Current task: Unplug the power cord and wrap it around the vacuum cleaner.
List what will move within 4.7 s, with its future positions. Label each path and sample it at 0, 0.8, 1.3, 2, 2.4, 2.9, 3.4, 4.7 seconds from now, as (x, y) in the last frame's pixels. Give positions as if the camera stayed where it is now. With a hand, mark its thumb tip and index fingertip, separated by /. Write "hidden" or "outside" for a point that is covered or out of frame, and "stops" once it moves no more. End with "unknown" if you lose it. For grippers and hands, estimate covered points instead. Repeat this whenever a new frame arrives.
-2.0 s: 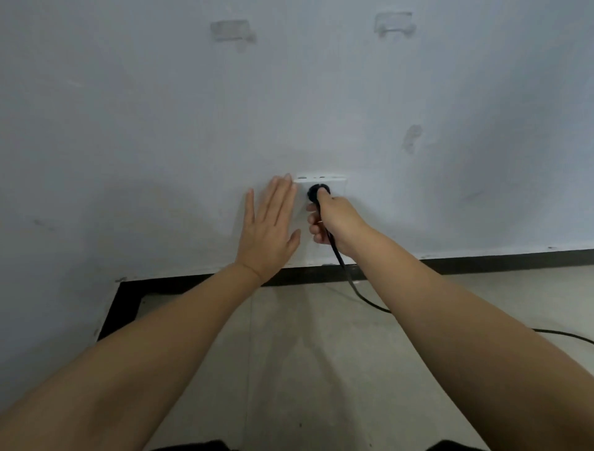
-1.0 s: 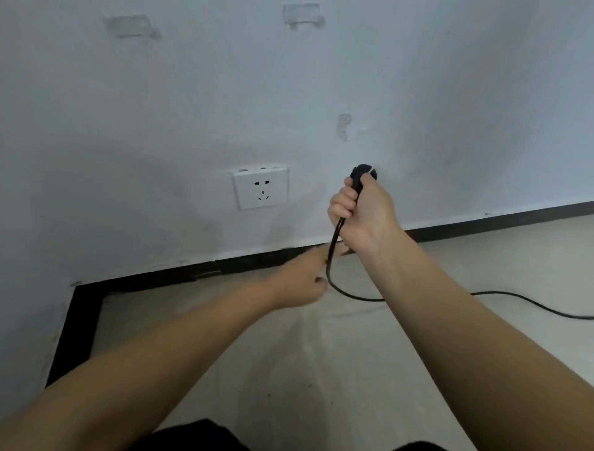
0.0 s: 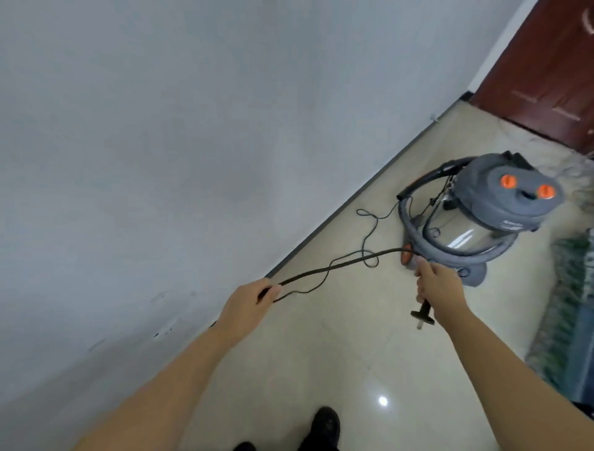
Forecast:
black power cord with plug: (334, 267) (516, 270) (505, 208) (495, 139) (517, 130) (490, 128) (581, 82) (579, 64)
left hand: (278, 285)/(275, 305) (490, 255)/(460, 258) (366, 226)/(359, 240) (416, 138)/(398, 132) (396, 141)/(384, 149) (499, 117)/(480, 118) (431, 94)/(417, 99) (430, 82)/(427, 77)
right hand: (417, 258)/(414, 276) (506, 238)/(504, 269) outside (510, 130)/(523, 140) (582, 140)/(591, 134) (493, 102)/(492, 111) outside outside

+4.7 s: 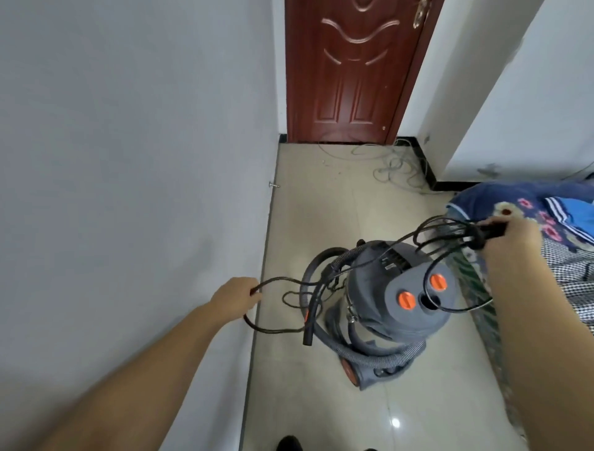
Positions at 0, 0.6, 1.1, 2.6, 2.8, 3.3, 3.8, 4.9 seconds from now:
black power cord with plug: (432, 240) (389, 233) (443, 220) (383, 238) (372, 260) (384, 291) (425, 302) (416, 296)
grey canister vacuum cleaner: (385, 309) (385, 309) (385, 309) (385, 309) (385, 309) (383, 313) (405, 303) (413, 306)
left hand: (262, 290)/(256, 298) (367, 219)/(340, 221) (395, 256)/(379, 258) (403, 231)/(404, 233) (384, 253)/(405, 249) (387, 284)/(391, 272) (423, 288)/(408, 278) (404, 273)/(412, 271)
right hand: (484, 223)/(487, 214) (388, 222)/(399, 238) (458, 181)/(443, 193) (377, 227)/(374, 227) (365, 253)/(364, 254) (371, 293)/(374, 293) (418, 309)/(422, 314) (408, 293)/(424, 297)

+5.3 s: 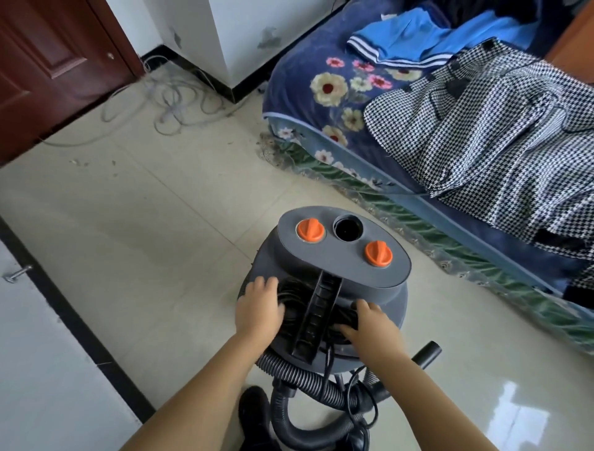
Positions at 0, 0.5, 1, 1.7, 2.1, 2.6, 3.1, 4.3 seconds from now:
black power cord with plug: (320, 316) (322, 327) (288, 302) (206, 217) (188, 158) (170, 97) (186, 50) (221, 23)
grey canister vacuum cleaner: (327, 288) (316, 295) (280, 271) (194, 201) (178, 146) (166, 88) (183, 45) (220, 20)
left hand: (279, 296)/(273, 281) (321, 312)/(310, 271) (283, 287)/(288, 258) (196, 203)/(194, 176) (179, 145)/(178, 122) (162, 86)/(166, 65) (181, 40)/(186, 21) (218, 23)/(227, 6)
right hand: (336, 319)/(352, 305) (356, 315)/(382, 268) (307, 265)/(343, 232) (221, 185)/(250, 158) (202, 130)/(230, 109) (191, 82)/(218, 67) (205, 36)/(231, 25) (242, 20)/(263, 0)

